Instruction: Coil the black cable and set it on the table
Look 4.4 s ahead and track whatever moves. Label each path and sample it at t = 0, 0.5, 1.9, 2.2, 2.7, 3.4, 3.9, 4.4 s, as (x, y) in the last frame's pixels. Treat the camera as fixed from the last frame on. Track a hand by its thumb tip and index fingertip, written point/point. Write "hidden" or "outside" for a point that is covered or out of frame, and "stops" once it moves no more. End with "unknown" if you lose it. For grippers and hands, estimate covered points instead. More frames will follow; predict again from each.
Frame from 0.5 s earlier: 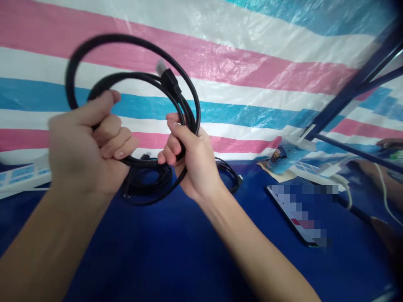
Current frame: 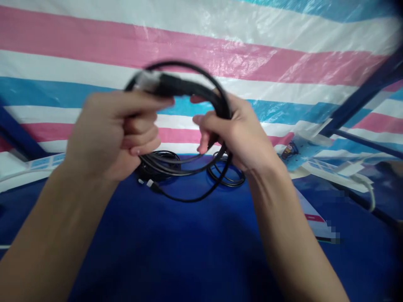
black coiled cable: (179, 128) (233, 170) (170, 117) (202, 134) (229, 165) (231, 168) stops
black coiled cable: (160, 165) (160, 165) (160, 165) (160, 165) (160, 165) (162, 165) (166, 171) (191, 234)
left hand: (163, 105)/(142, 116) (207, 163)/(205, 140) (158, 122)/(150, 124) (194, 139)/(193, 137) (220, 164)/(215, 157) (168, 174)/(162, 172) (171, 192)/(171, 190) (206, 296)/(212, 254)
right hand: (196, 119)/(190, 107) (231, 130)/(214, 134) (212, 82)/(192, 96) (216, 119)/(220, 110) (233, 153)/(233, 153) (242, 155)/(239, 151) (195, 165)/(186, 167) (184, 203)/(187, 195)

